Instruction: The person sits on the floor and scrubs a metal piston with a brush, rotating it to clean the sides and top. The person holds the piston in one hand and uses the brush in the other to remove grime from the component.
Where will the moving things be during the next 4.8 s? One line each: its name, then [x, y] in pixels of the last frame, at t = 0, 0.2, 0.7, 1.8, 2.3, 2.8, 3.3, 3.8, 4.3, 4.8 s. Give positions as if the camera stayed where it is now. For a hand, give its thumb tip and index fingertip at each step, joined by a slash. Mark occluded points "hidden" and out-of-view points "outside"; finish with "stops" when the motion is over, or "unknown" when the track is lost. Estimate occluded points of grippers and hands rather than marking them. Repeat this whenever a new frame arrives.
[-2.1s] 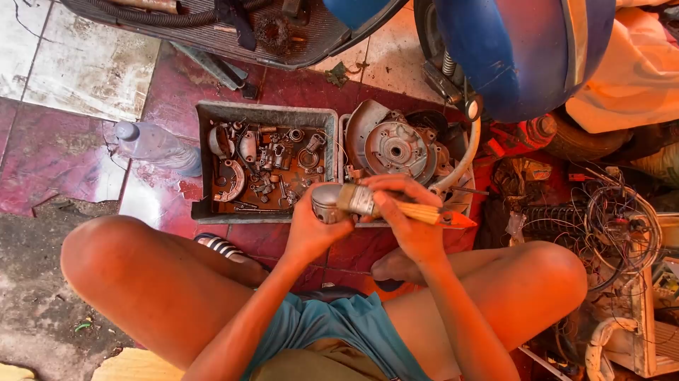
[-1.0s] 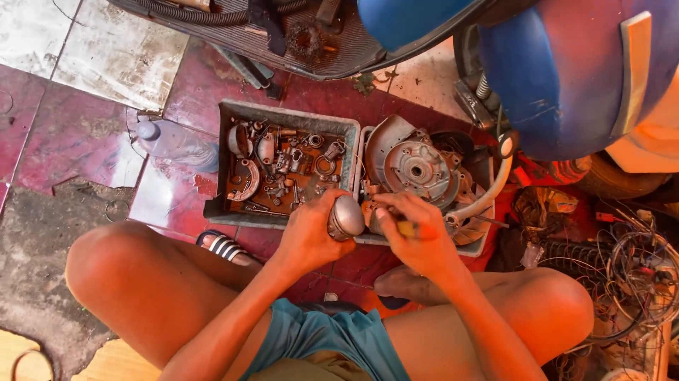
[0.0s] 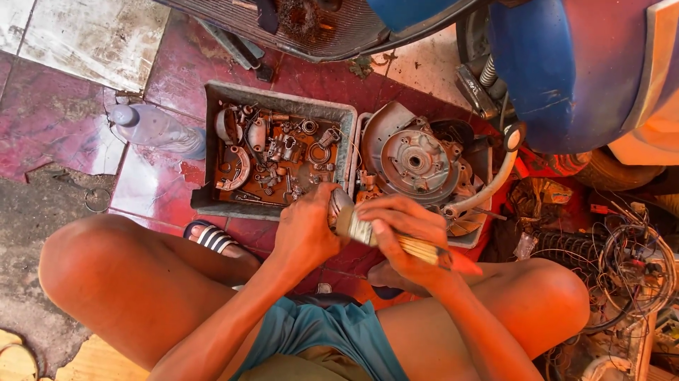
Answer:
silver metal piston: [337, 211] [337, 211] [346, 222] [336, 212] [345, 225] [339, 235] [347, 238] [350, 234] [348, 228] [345, 229]
wooden paintbrush with red tip: [405, 244] [395, 245] [398, 230] [426, 240] [451, 229] [446, 239] [431, 243] [424, 246] [426, 252] [432, 255]
left hand: [343, 234]/[337, 191] [343, 234]/[335, 192] [348, 246]/[340, 186] [356, 238]/[348, 202] [357, 251]/[352, 199] [354, 244]/[343, 207] [364, 248]/[359, 210] [363, 250]/[361, 209] [365, 247]/[353, 205] [363, 243]/[349, 205]
right hand: [378, 220]/[361, 214] [375, 221]/[360, 214] [371, 205]/[358, 205] [392, 212]/[379, 217] [432, 211]/[401, 198] [447, 220]/[408, 214] [425, 227]/[407, 225] [411, 229]/[401, 249] [401, 233]/[389, 246] [415, 234]/[411, 258]

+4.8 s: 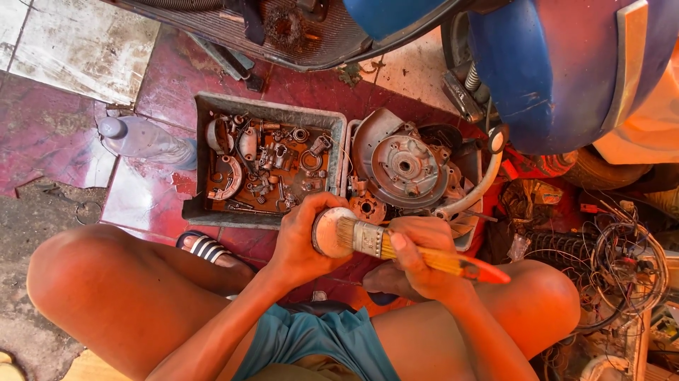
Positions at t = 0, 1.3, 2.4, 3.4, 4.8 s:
silver metal piston: [333, 232] [320, 220] [333, 229] [337, 233] [328, 223]
wooden paintbrush with red tip: [418, 255] [414, 240] [407, 244] stops
left hand: [351, 245]/[337, 207] [339, 240]/[321, 195] [351, 252]/[339, 205] [350, 251]/[344, 206] [346, 242]/[330, 199]
right hand: [401, 235]/[398, 259] [397, 218]/[392, 236] [392, 221]/[386, 243] [383, 228]/[387, 252] [393, 223]/[393, 249]

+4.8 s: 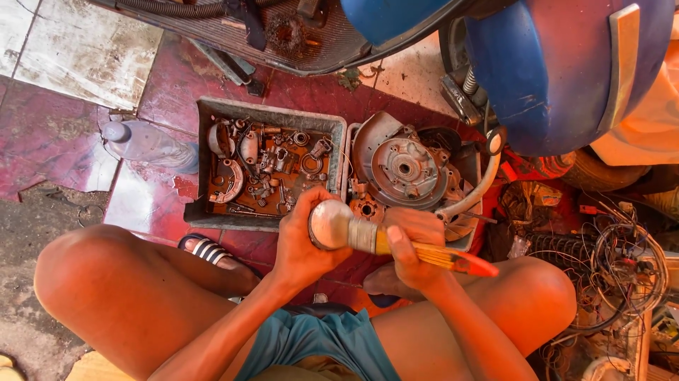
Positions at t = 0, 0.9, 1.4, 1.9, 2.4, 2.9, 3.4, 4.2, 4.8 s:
silver metal piston: [330, 224] [324, 221] [323, 222] [324, 222] [322, 220] [315, 212] [316, 215] [314, 237] [315, 247]
wooden paintbrush with red tip: [410, 249] [416, 237] [413, 258] [413, 255] [407, 269] [404, 258] [408, 245] [419, 261] [411, 283]
left hand: [348, 244]/[332, 201] [342, 239]/[320, 195] [346, 231]/[325, 196] [346, 240]/[326, 198] [343, 234]/[324, 193] [350, 235]/[323, 190] [344, 239]/[323, 198] [335, 261]/[314, 216] [341, 272]/[313, 228]
right hand: [394, 223]/[394, 249] [403, 216]/[397, 240] [399, 236]/[388, 254] [397, 234]/[392, 253] [386, 257]/[382, 263] [387, 238]/[381, 253] [398, 222]/[391, 247] [402, 240]/[404, 266] [397, 262]/[383, 273]

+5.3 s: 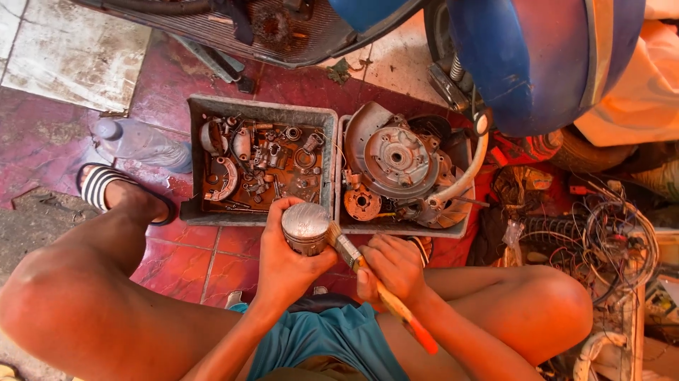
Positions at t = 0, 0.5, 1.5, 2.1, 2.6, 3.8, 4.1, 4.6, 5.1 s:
silver metal piston: [307, 228] [323, 234] [357, 278] [347, 240] [347, 224] [353, 216] [354, 215] [349, 207] [344, 200]
wooden paintbrush with red tip: [380, 286] [397, 300] [431, 266] [432, 226] [426, 212] [428, 228] stops
left hand: [331, 252]/[305, 207] [346, 257]/[326, 216] [362, 292]/[356, 251] [356, 252]/[351, 203] [361, 232]/[351, 194] [354, 229]/[359, 191] [354, 231]/[360, 188] [358, 222]/[353, 182] [369, 207]/[348, 178]
right hand: [358, 273]/[357, 256] [375, 274]/[386, 284] [415, 246]/[398, 278] [410, 204]/[410, 241] [405, 191]/[406, 223] [406, 208]/[411, 238] [412, 210]/[423, 238] [405, 211]/[416, 240] [408, 208]/[412, 236]

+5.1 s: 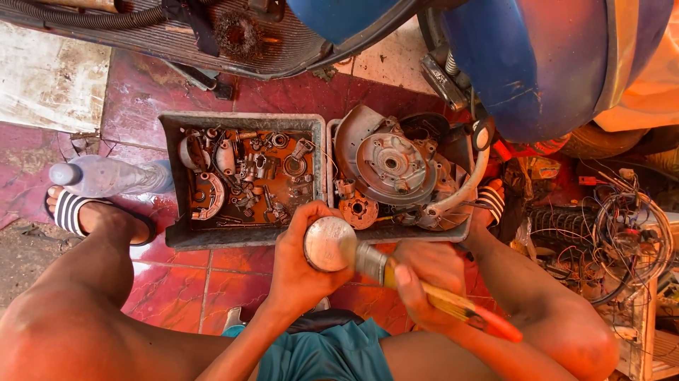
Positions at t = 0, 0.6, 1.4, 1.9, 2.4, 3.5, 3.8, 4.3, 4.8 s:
silver metal piston: [330, 243] [348, 257] [351, 261] [345, 261] [335, 252] [332, 256] [343, 264] [347, 266] [353, 270]
wooden paintbrush with red tip: [426, 291] [428, 273] [423, 273] [427, 271] [430, 272] [436, 279] [434, 269] stops
left hand: [357, 250]/[333, 217] [359, 265]/[353, 232] [359, 276]/[356, 234] [354, 276]/[349, 231] [362, 265]/[337, 222] [361, 271]/[336, 225] [361, 268]/[348, 230] [360, 268]/[348, 226] [360, 272]/[354, 228]
right hand: [399, 266]/[406, 289] [405, 252]/[420, 283] [398, 253]/[392, 289] [402, 249]/[420, 284] [407, 249]/[418, 280] [416, 256]/[425, 281] [413, 248]/[398, 280] [410, 244]/[401, 279] [412, 245]/[415, 271]

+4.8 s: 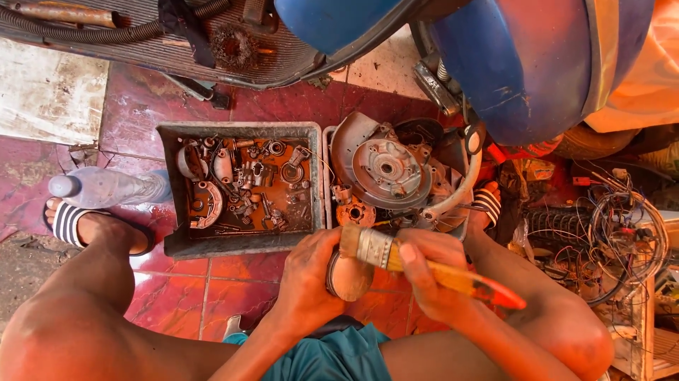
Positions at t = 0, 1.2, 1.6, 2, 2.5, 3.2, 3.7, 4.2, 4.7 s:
silver metal piston: [349, 275] [340, 268] [332, 268] [327, 266] [321, 261] [332, 253] [328, 243] [329, 246] [328, 249]
wooden paintbrush with red tip: [429, 269] [432, 291] [439, 271] [438, 290] [439, 283] [418, 283] [416, 304] [423, 276] [429, 262]
left hand: [357, 277]/[349, 234] [359, 275]/[343, 238] [358, 276]/[332, 232] [361, 276]/[327, 235] [352, 283]/[331, 234] [310, 241]/[337, 218] [319, 244]/[332, 216] [321, 242]/[335, 218] [312, 240]/[332, 220]
right hand: [405, 249]/[410, 275] [405, 273]/[424, 297] [418, 249]/[427, 283] [417, 273]/[427, 300] [426, 265]/[414, 289] [399, 259]/[401, 280] [384, 284]/[388, 294] [399, 253]/[408, 283] [404, 236]/[399, 266]

